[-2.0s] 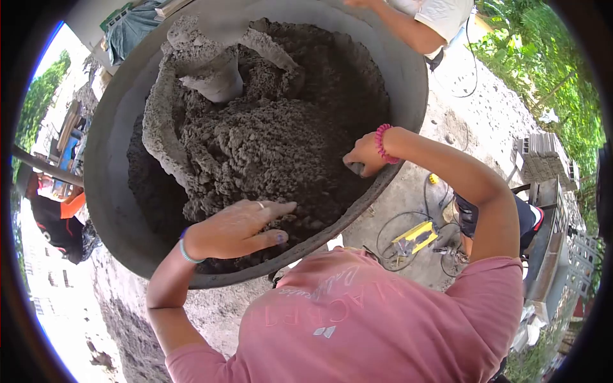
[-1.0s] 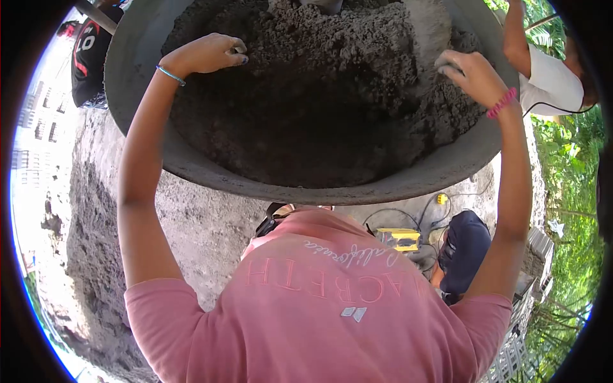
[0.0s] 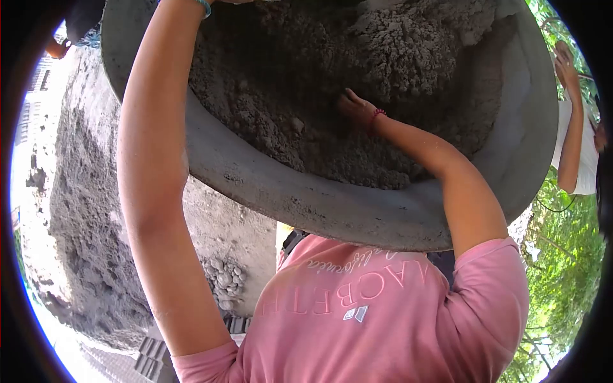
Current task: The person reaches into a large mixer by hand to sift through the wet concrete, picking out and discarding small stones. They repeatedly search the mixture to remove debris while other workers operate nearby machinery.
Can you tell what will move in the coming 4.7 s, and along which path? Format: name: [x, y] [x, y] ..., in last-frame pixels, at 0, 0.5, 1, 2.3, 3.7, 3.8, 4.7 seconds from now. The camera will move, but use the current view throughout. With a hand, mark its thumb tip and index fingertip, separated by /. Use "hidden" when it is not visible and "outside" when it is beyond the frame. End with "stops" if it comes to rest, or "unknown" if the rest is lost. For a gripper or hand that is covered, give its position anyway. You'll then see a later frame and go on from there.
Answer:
small cement-coated stone: hidden hidden hidden [384, 137] [487, 178] [457, 206] [470, 112]

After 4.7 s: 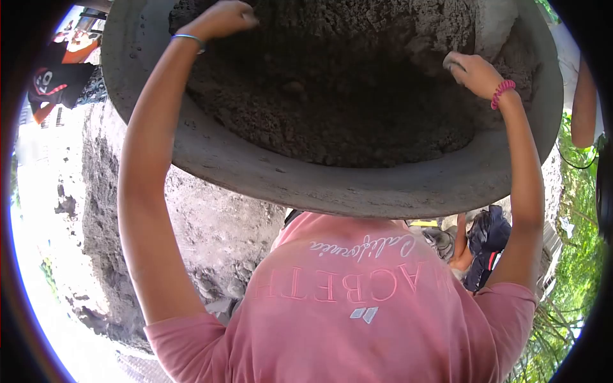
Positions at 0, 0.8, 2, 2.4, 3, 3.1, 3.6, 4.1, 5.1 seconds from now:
small cement-coated stone: [450, 63] hidden [458, 59] [488, 73] hidden hidden hidden hidden hidden
small cement-coated stone: hidden hidden [388, 57] [463, 84] hidden hidden hidden hidden hidden
left hand: [253, 24]/[250, 18] [317, 102]/[309, 86] [390, 39]/[399, 49] [468, 101]/[454, 74] [286, 34]/[289, 16] [278, 32]/[274, 23] [226, 36]/outside [298, 67]/[330, 26] [317, 66]/[326, 64]
right hand: [452, 65]/[448, 64] [493, 65]/[493, 68] [455, 83]/[454, 64] [476, 110]/[493, 87] unknown

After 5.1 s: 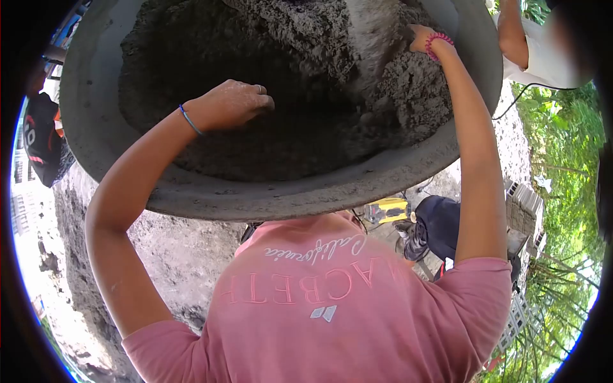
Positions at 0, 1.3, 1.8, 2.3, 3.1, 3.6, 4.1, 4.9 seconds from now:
small cement-coated stone: hidden [382, 105] [414, 87] [411, 89] [405, 88] [375, 174] hidden hidden
small cement-coated stone: hidden hidden hidden hidden [312, 120] [304, 155] [280, 156] hidden
left hand: [259, 111]/[266, 107] [303, 102]/[318, 99] [308, 101]/[327, 102] [324, 86]/[321, 93] [311, 162]/[327, 128] [295, 167]/[315, 137] [264, 91]/[327, 119] [171, 141]/[174, 101]
right hand: [413, 48]/[410, 24] [378, 112]/[378, 98] [404, 86]/[408, 76] [402, 88]/[405, 78] [401, 90]/[399, 77] [386, 161]/[367, 148] [289, 180]/[301, 154] [407, 69]/[395, 29]

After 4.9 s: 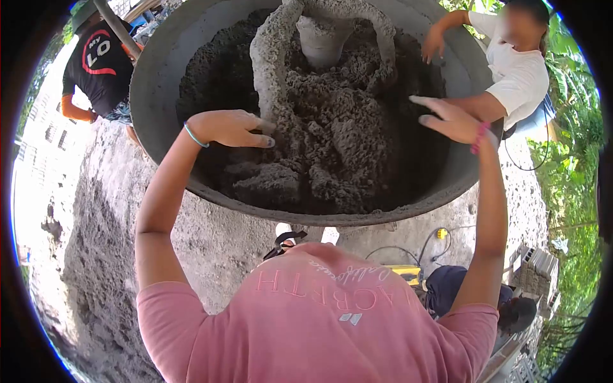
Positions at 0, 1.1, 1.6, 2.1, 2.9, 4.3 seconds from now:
rough gray stone: hidden [394, 141] [409, 123] [406, 129] [416, 117] [343, 182]
left hand: [268, 142]/[271, 118] [246, 116]/[237, 111] [253, 152]/[244, 148] [261, 146]/[241, 138] [349, 211]/[351, 212] [350, 174]/[347, 179]
right hand: [427, 122]/[421, 97] [403, 150]/[391, 133] [412, 135]/[408, 118] [411, 140]/[405, 122] [417, 131]/[419, 128] [409, 107]/[408, 102]

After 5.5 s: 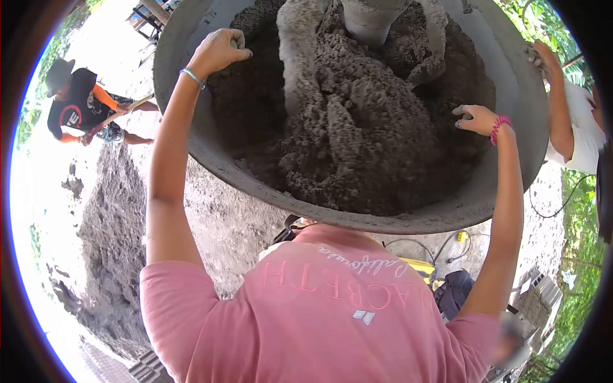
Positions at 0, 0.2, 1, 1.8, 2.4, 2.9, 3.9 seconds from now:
rough gray stone: [235, 43] hidden hidden [170, 53] [173, 53] [175, 53] hidden
left hand: [246, 54]/[235, 55] [244, 71]/[246, 54] [197, 34]/[198, 25] [181, 45]/[182, 43] [182, 45]/[185, 44] [186, 47]/[189, 46] unknown
right hand: [460, 125]/[457, 113] [464, 118]/[463, 108] [286, 95]/[281, 91] [257, 98]/[260, 92] [262, 118]/[261, 109] [316, 166]/[325, 156] unknown

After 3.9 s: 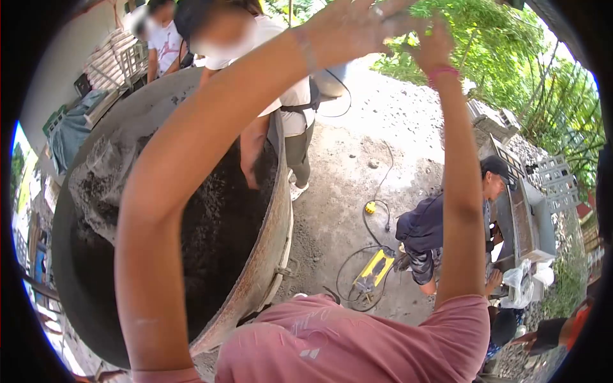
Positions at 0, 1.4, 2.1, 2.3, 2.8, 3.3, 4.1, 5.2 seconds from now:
left hand: [384, 71]/[401, 38] [116, 324]/[101, 310] [118, 314]/[116, 310] [117, 317]/[116, 314] [111, 319]/[110, 316] [110, 314]/[110, 315] [132, 307]/[130, 306] [113, 319]/[114, 313]
right hand: [406, 42]/[409, 22] [206, 201]/[210, 193] [192, 198]/[198, 189] [185, 184]/[191, 175] [170, 175]/[175, 164] [163, 210]/[168, 200] [400, 268]/[401, 268] [170, 277]/[166, 274]

